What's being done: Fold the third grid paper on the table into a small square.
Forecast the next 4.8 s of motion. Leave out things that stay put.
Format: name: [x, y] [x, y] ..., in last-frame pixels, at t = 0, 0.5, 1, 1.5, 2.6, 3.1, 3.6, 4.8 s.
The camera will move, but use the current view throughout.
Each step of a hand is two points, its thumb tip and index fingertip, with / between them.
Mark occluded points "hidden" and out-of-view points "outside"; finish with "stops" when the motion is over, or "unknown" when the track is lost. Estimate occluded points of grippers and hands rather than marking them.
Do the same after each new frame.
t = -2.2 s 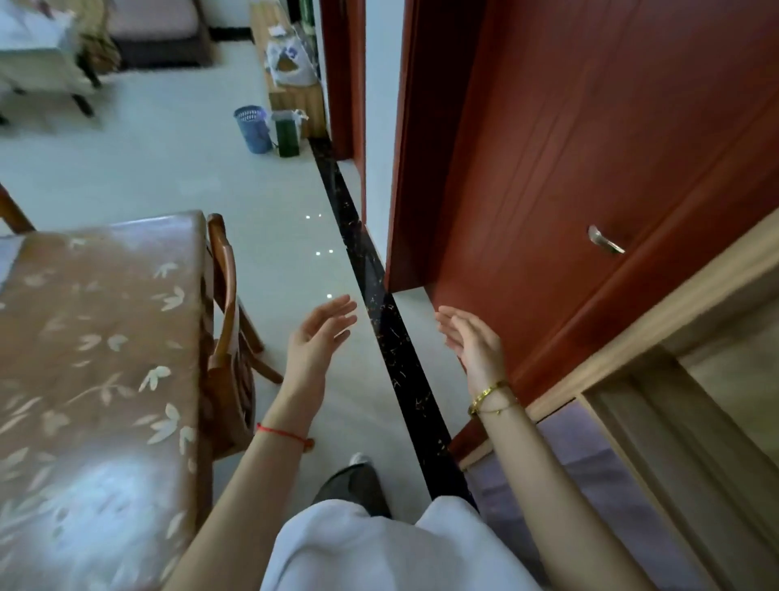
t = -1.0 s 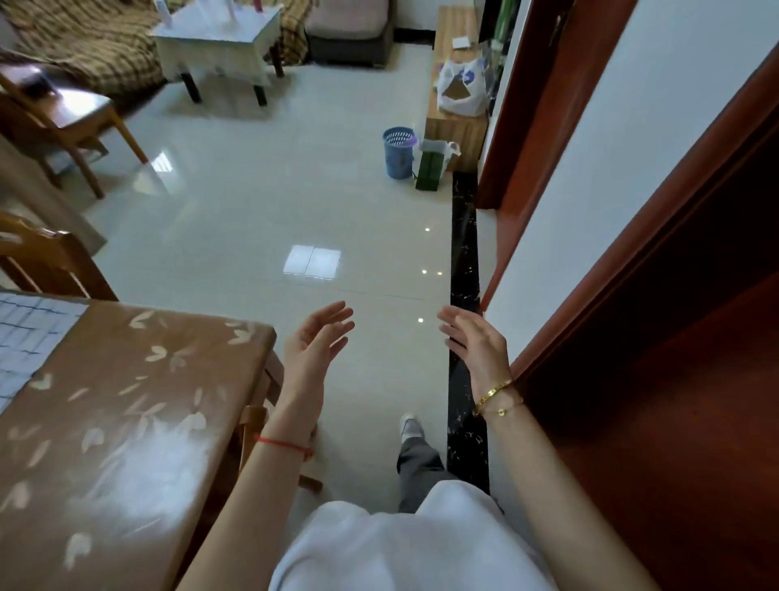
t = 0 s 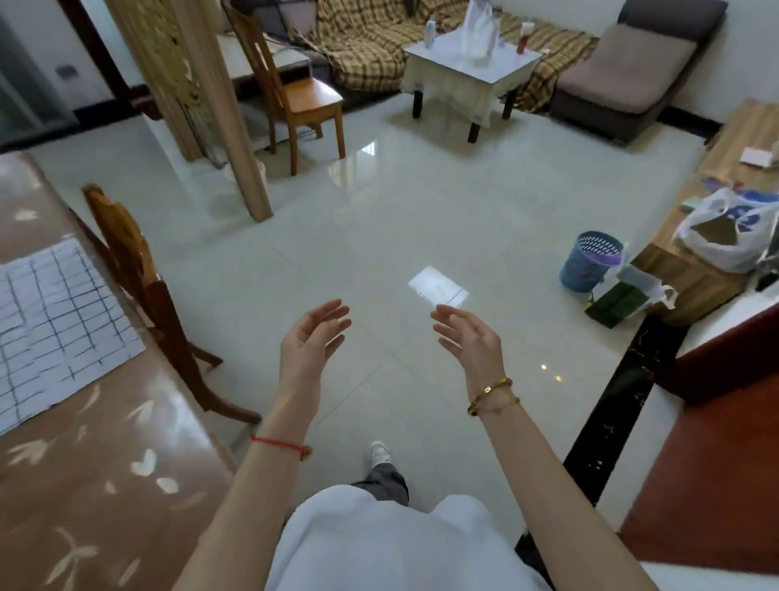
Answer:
white grid paper: [55, 327] [55, 327] [55, 327] [55, 327] [55, 327] [55, 327] [55, 327] [42, 316]
left hand: [336, 326]/[342, 304] [294, 212]/[296, 197] [248, 161]/[245, 152] [187, 135]/[182, 129] outside outside outside [112, 345]/[114, 362]
right hand: [452, 319]/[438, 310] [381, 200]/[368, 195] [317, 142]/[306, 142] [242, 113]/[230, 116] [6, 176]/outside outside outside outside

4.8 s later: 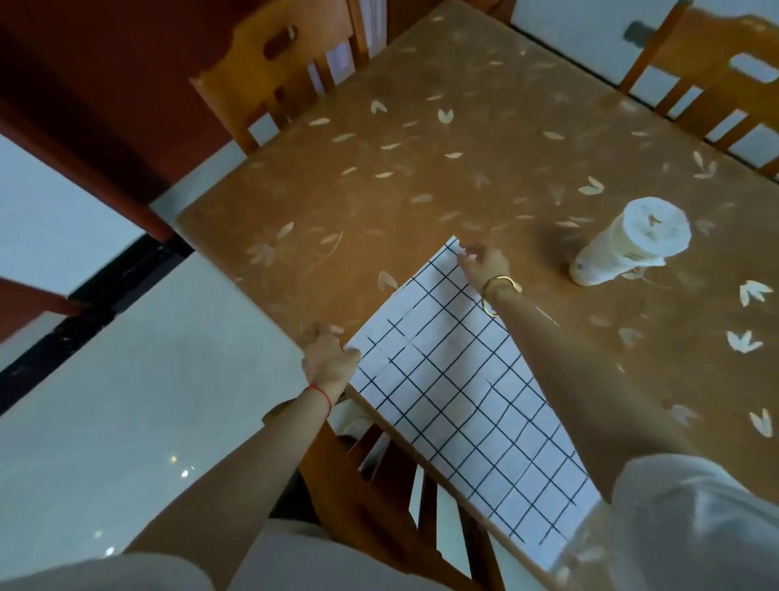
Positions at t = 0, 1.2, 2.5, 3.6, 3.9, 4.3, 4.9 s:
white grid paper: [475, 396] [477, 394] [663, 324] [519, 360] [494, 381] [483, 385] [461, 410]
left hand: [352, 351]/[344, 333] [365, 289]/[366, 284] outside [551, 179]/[554, 177] [482, 246]/[488, 245] unknown
right hand: [461, 255]/[461, 249] [543, 282]/[542, 284] unknown

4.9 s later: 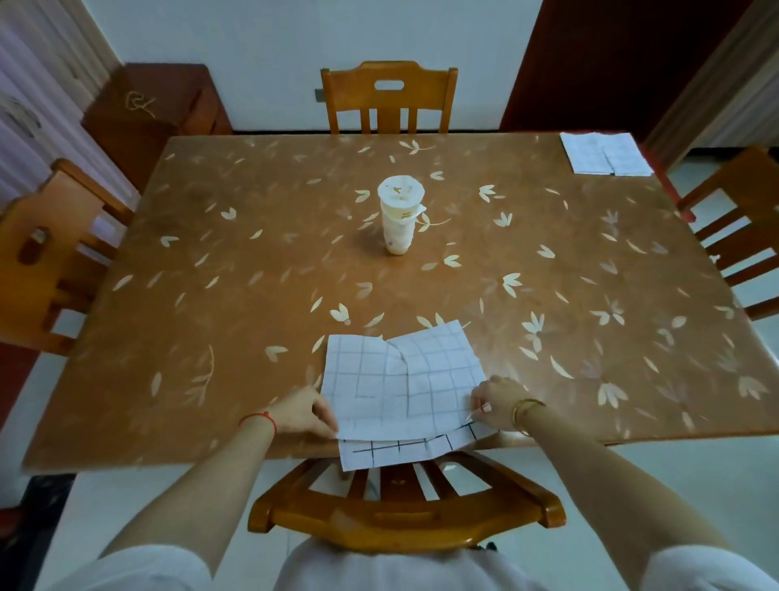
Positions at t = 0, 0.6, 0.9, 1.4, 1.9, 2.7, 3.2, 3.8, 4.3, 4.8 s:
white grid paper: [402, 392] [403, 389] [401, 389] [400, 372] [405, 376] [399, 379] [405, 377] [403, 375] [397, 370] [412, 374]
left hand: [304, 407]/[314, 418] [330, 329]/[328, 356] [337, 326]/[335, 345] [330, 334]/[323, 335] [349, 378]/[321, 335] [349, 364]/[346, 330] [337, 366]/[317, 346] [341, 376]/[326, 382] [360, 353]/[358, 337] [432, 382]/[415, 349]
right hand: [473, 411]/[476, 412] [453, 328]/[463, 335] [454, 341]/[459, 341] [479, 324]/[480, 323] [446, 376]/[450, 338] [387, 348]/[387, 325] [456, 341]/[468, 314] [414, 395]/[407, 367] [376, 403]/[375, 373] [442, 374]/[448, 390]

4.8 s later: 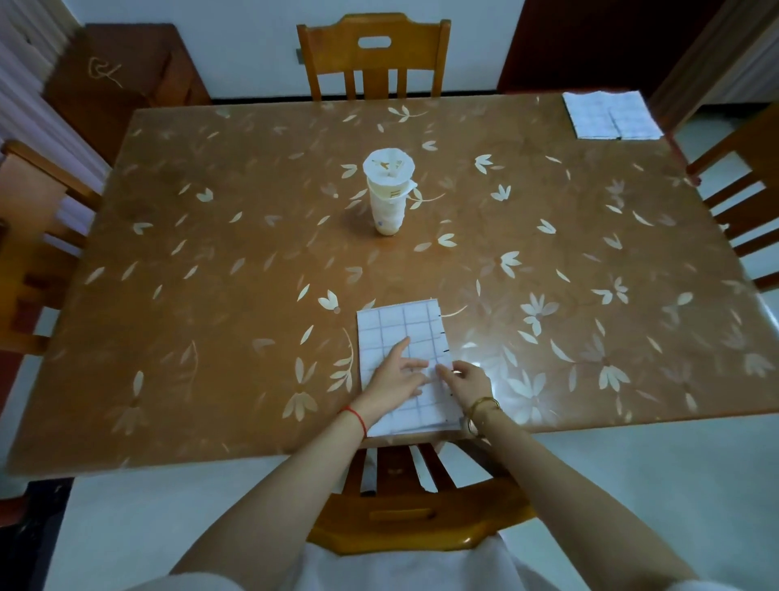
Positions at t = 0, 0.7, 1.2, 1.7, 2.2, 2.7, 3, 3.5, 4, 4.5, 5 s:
white grid paper: [405, 366] [405, 372] [402, 370] [403, 370] [403, 370] [404, 370] [403, 367] [402, 395] stops
left hand: [427, 374]/[408, 339] [359, 353]/[358, 314] [367, 354]/[365, 313] [359, 363]/[366, 332] [342, 448]/[364, 422] [362, 389]/[371, 368] [356, 392]/[370, 368] [333, 395]/[354, 378] [368, 414]/[366, 373] [363, 419]/[365, 374] [355, 412]/[356, 381]
right hand: [438, 364]/[443, 382] [397, 339]/[396, 313] [414, 334]/[413, 310] [414, 340]/[413, 320] [414, 339]/[412, 321] [424, 320]/[423, 304] [425, 316]/[424, 307] [440, 424]/[431, 407] [382, 408]/[374, 373] [433, 389]/[429, 357] [424, 398]/[419, 369]

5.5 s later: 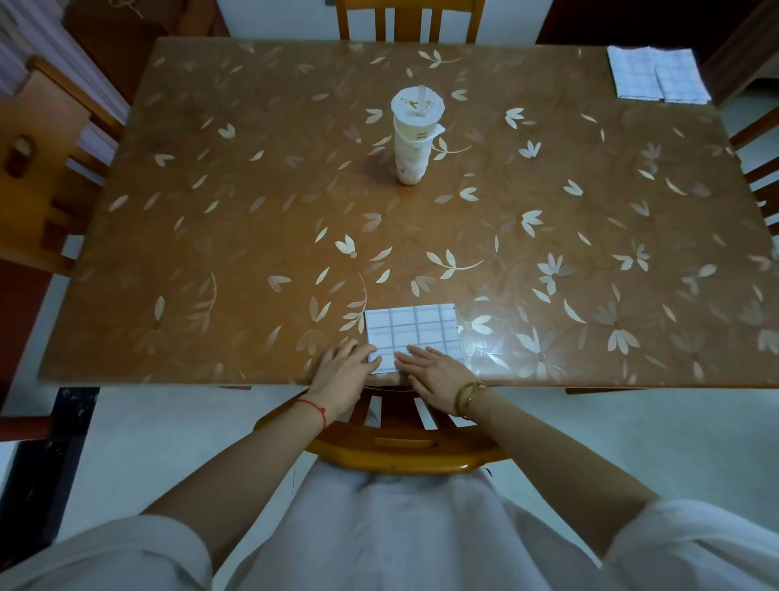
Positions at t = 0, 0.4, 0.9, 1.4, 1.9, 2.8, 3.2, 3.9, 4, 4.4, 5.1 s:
white grid paper: [413, 336] [413, 339] [411, 339] [414, 338] [414, 338] [573, 385] outside outside outside outside outside
left hand: [353, 374]/[380, 354] [345, 370]/[375, 352] [360, 369]/[370, 332] [364, 360]/[371, 349] [378, 352]/[371, 353] [516, 368]/[518, 349] [771, 514]/[755, 481] outside outside outside outside
right hand: [410, 375]/[397, 358] [458, 359]/[453, 359] [410, 341]/[403, 320] [437, 309]/[435, 303] [461, 316]/[454, 306] [637, 405]/[652, 406] outside outside outside outside outside

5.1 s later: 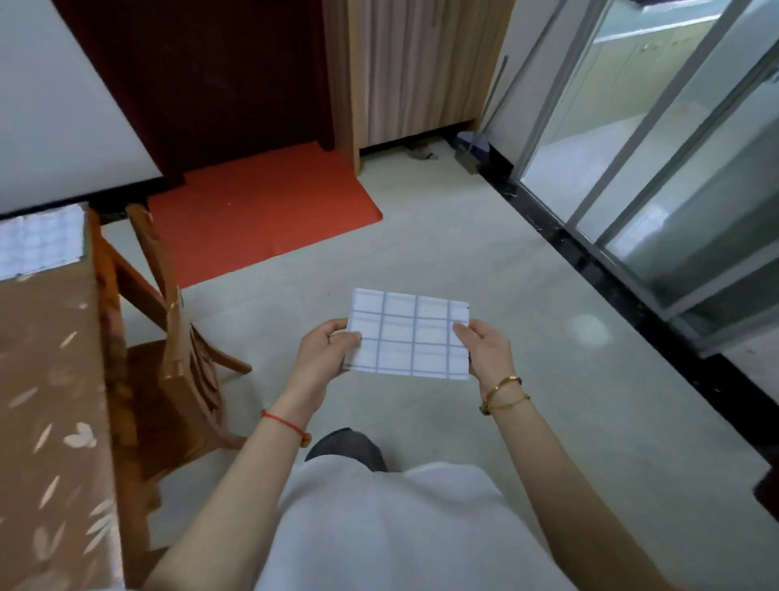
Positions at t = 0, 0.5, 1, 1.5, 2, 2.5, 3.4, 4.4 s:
white grid paper: [408, 334] [340, 227] [263, 153] [173, 121] [107, 118] [15, 163] outside outside
left hand: [356, 336]/[360, 326] [299, 235]/[301, 230] [227, 163]/[228, 159] [146, 136]/[147, 135] [95, 136]/[87, 134] [7, 182]/outside outside outside
right hand: [451, 328]/[450, 336] [369, 214]/[372, 225] [288, 140]/[295, 144] [197, 113]/[198, 117] [124, 110]/[114, 108] [23, 152]/[22, 152] outside outside

